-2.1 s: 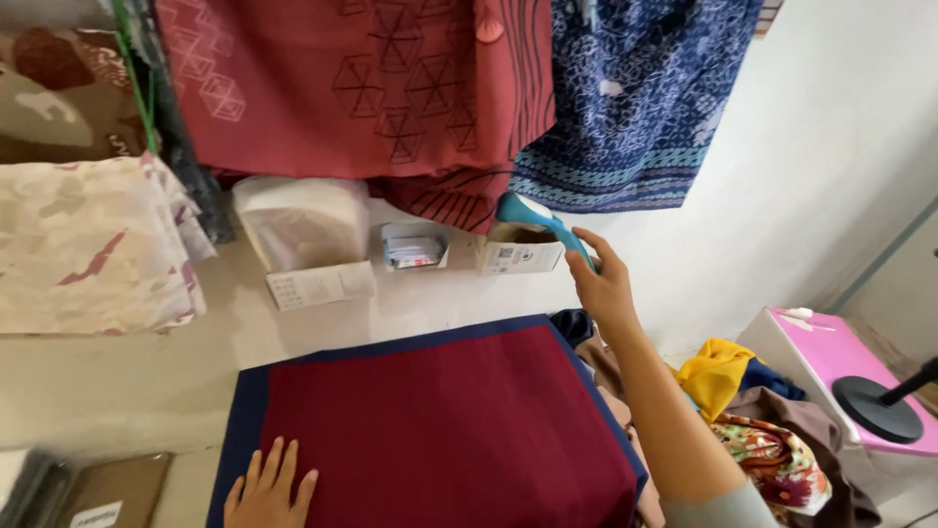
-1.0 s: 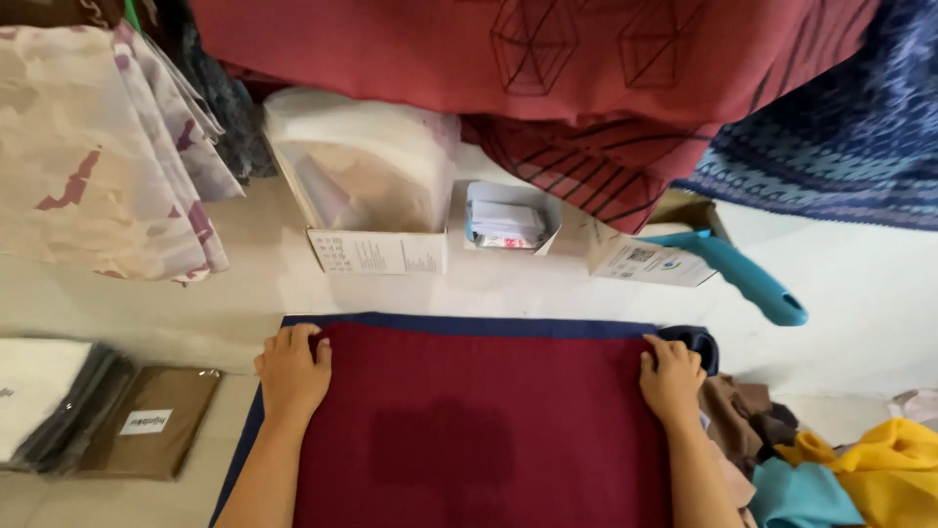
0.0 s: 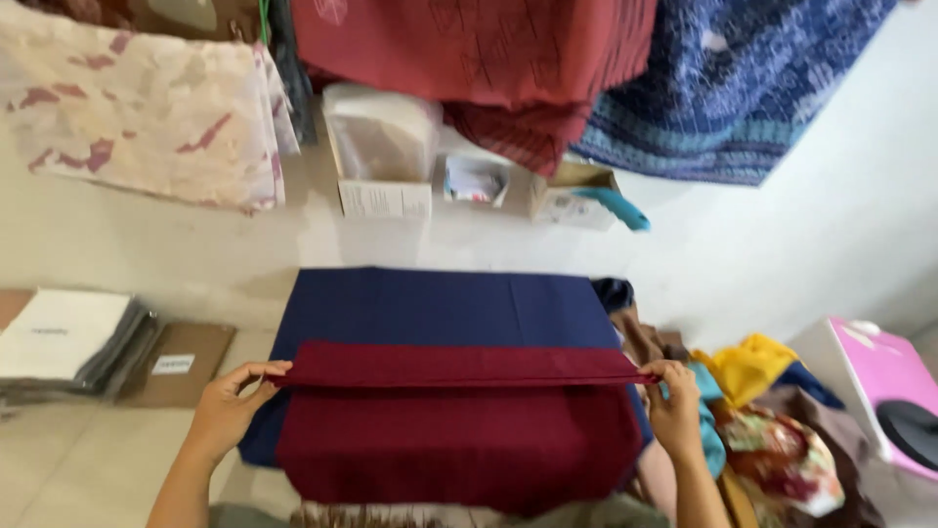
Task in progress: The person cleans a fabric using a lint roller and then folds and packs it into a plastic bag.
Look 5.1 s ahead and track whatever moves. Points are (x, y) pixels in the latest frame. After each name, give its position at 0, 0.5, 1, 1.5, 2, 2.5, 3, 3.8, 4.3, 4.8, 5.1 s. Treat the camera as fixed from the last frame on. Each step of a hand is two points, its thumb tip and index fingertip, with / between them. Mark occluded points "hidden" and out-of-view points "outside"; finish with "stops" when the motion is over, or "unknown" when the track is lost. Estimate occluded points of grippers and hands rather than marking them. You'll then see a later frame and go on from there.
maroon fabric: (462, 418) (459, 433) (462, 433) (453, 441) (453, 446) (466, 413) (449, 369) (465, 381) stops
blue-handled lint roller: (608, 202) (608, 202) (608, 202) (608, 202) (608, 202) (608, 202) (608, 202) (608, 202) (608, 202) (600, 189) (453, 326)
left hand: (276, 384)/(284, 378) (280, 456)/(282, 445) (279, 461)/(283, 463) (301, 369)/(301, 357) (296, 379)/(294, 377) (266, 322)/(240, 317) (322, 266)/(313, 265) (403, 315)/(389, 292) (352, 321)/(341, 299) (342, 331)/(330, 313) (344, 332)/(329, 309)
right hand: (645, 388)/(641, 372) (643, 460)/(637, 441) (648, 469)/(638, 458) (610, 382)/(611, 366) (629, 395)/(628, 387) (695, 346)/(697, 337) (594, 272)/(595, 273) (507, 310)/(513, 286) (659, 226)/(637, 233) (602, 229)/(619, 203) (470, 362)/(479, 329)

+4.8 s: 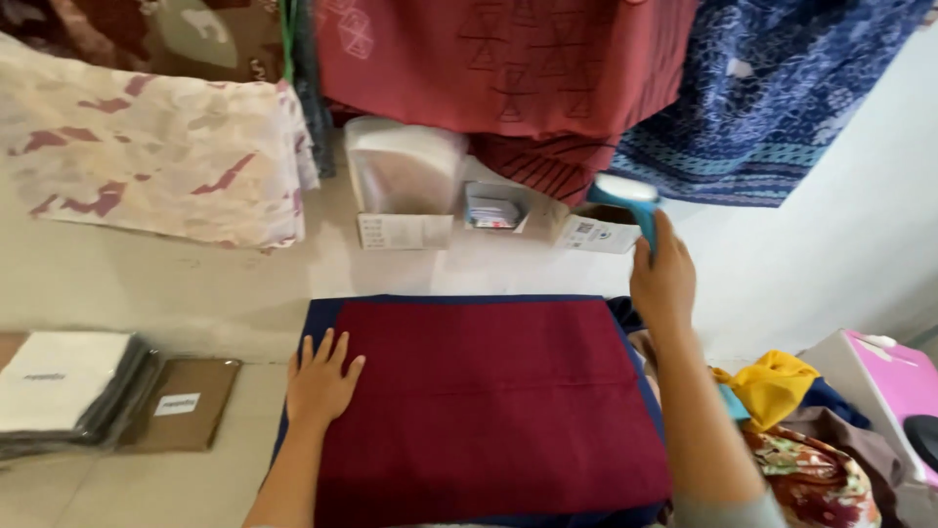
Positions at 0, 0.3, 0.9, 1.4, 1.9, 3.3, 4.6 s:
blue-handled lint roller: (633, 205) (483, 351) (452, 348) (469, 377) (461, 353) (512, 339) (576, 310)
left hand: (360, 357)/(344, 337) (361, 357)/(343, 333) (356, 368)/(339, 339) (355, 360)/(340, 333) (364, 349)/(347, 323) (365, 369)/(345, 340) (393, 350)/(377, 326)
right hand: (637, 247)/(653, 219) (504, 388)/(511, 353) (460, 384)/(461, 353) (479, 419)/(482, 384) (468, 397)/(476, 363) (522, 379)/(526, 346) (586, 341)/(591, 316)

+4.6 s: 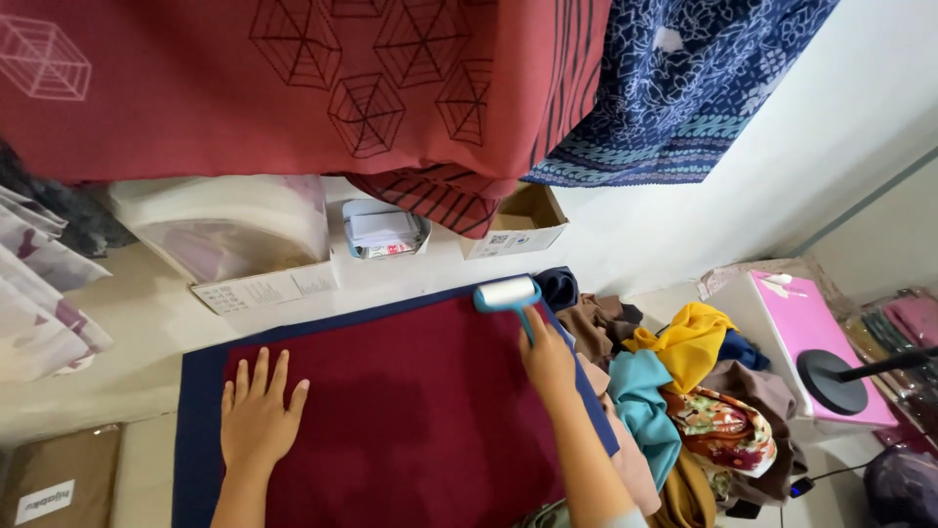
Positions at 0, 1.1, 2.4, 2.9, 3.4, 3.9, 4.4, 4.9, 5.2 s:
maroon fabric: (410, 425) (410, 425) (410, 425) (410, 425) (410, 425) (410, 425) (410, 425) (424, 415) (418, 398)
blue-handled lint roller: (511, 302) (293, 374) (351, 395) (571, 338) (573, 243) (563, 236) stops
left hand: (303, 386)/(280, 356) (260, 381)/(252, 355) (285, 399)/(272, 369) (296, 396)/(285, 367) (287, 401)/(272, 367) (285, 417)/(264, 376) outside/(393, 490) outside (256, 488)/(247, 474)
right hand: (524, 338)/(528, 310) (338, 376)/(317, 361) (392, 384)/(370, 376) (607, 337)/(583, 325) (618, 293)/(609, 253) (612, 270)/(610, 232) (459, 515)/(435, 475) (582, 483)/(545, 454) (607, 416)/(595, 406)

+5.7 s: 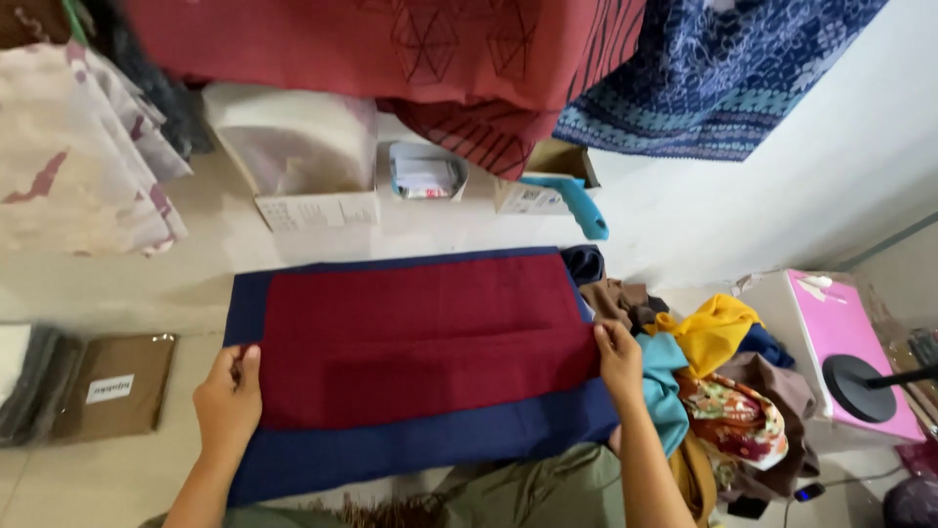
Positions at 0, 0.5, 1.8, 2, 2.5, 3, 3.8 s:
maroon fabric: (428, 340) (414, 317) (409, 315) (414, 299) (411, 345) stops
left hand: (256, 353)/(252, 355) (276, 282)/(265, 288) (231, 278)/(218, 262) (213, 255)/(209, 245) (236, 409)/(234, 407) (304, 371)/(299, 344) (338, 369)/(318, 327)
right hand: (599, 329)/(595, 328) (548, 265)/(551, 263) (578, 261)/(573, 262) (597, 248)/(595, 251) (586, 378)/(578, 377) (486, 359)/(481, 332) (563, 294)/(565, 276)

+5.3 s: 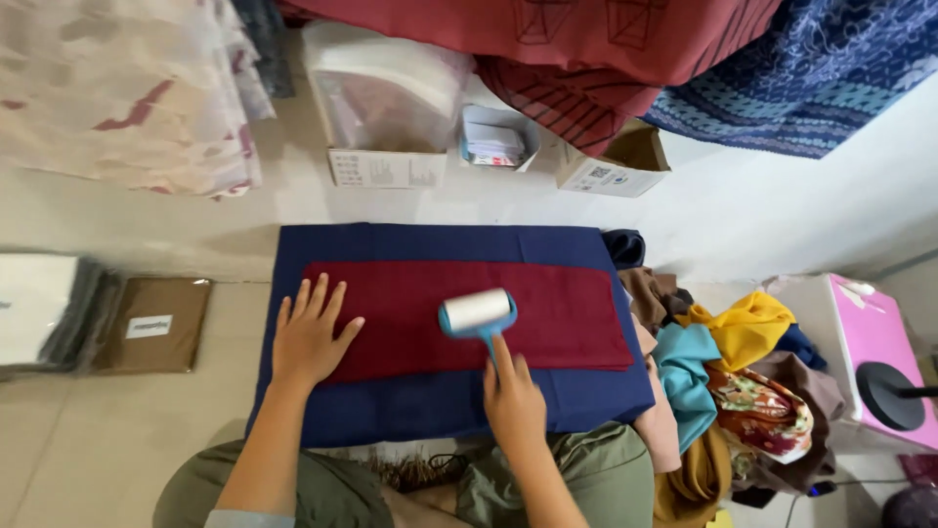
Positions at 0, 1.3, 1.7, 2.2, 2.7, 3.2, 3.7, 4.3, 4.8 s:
blue-handled lint roller: (482, 323) (562, 294) (577, 330) (607, 290) (632, 355) (451, 335) (462, 315) (613, 304) (393, 286)
left hand: (360, 322)/(339, 286) (361, 327)/(338, 290) (359, 332)/(336, 293) (359, 332)/(337, 294) (359, 328)/(336, 291) (335, 323)/(327, 294) (325, 330)/(318, 300) (337, 326)/(324, 299) (347, 295)/(342, 269)
right hand: (491, 369)/(498, 335) (571, 331)/(581, 304) (587, 373)/(598, 343) (614, 327)/(626, 301) (640, 398)/(652, 366) (494, 352)/(476, 334) (501, 316)/(482, 309) (661, 322)/(640, 300) (429, 285)/(412, 273)

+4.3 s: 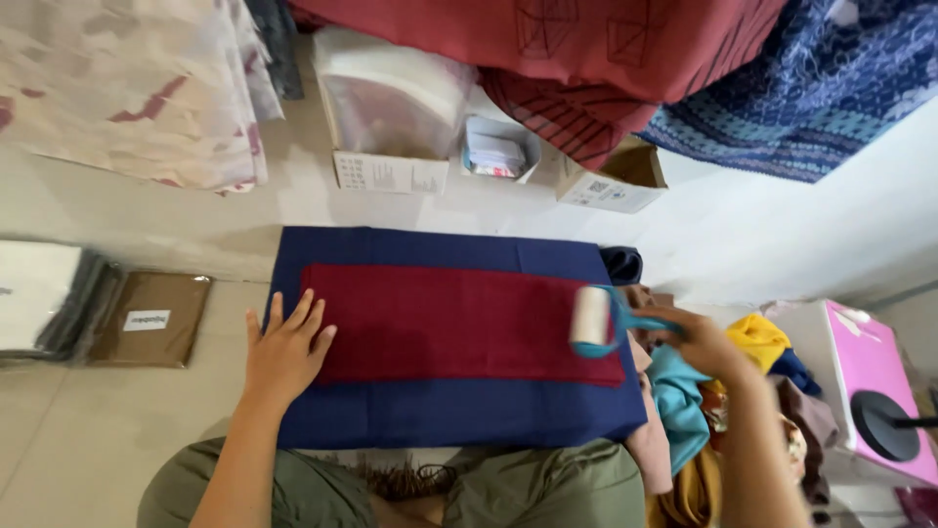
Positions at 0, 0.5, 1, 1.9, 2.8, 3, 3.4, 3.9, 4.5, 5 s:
maroon fabric: (457, 324) (457, 324) (457, 324) (465, 326) (466, 324) (489, 318) (568, 324) (562, 325) stops
blue-handled lint roller: (608, 320) (389, 293) (611, 300) (641, 155) (660, 187) stops
left hand: (331, 330)/(320, 303) (343, 299)/(340, 274) (351, 302)/(345, 275) (311, 319)/(281, 328) (332, 335)/(328, 276) (390, 311)/(385, 236) (588, 310)/(582, 249) (569, 292)/(568, 276) (538, 354)/(529, 316) (519, 342)/(490, 307)
right hand: (655, 340)/(635, 316) (424, 293)/(408, 280) (640, 305)/(626, 290) (656, 178)/(667, 153) (474, 383)/(449, 277) (477, 378)/(449, 282) (569, 322)/(577, 281) (616, 337)/(634, 306) (557, 293)/(560, 270) (497, 282)/(498, 267)

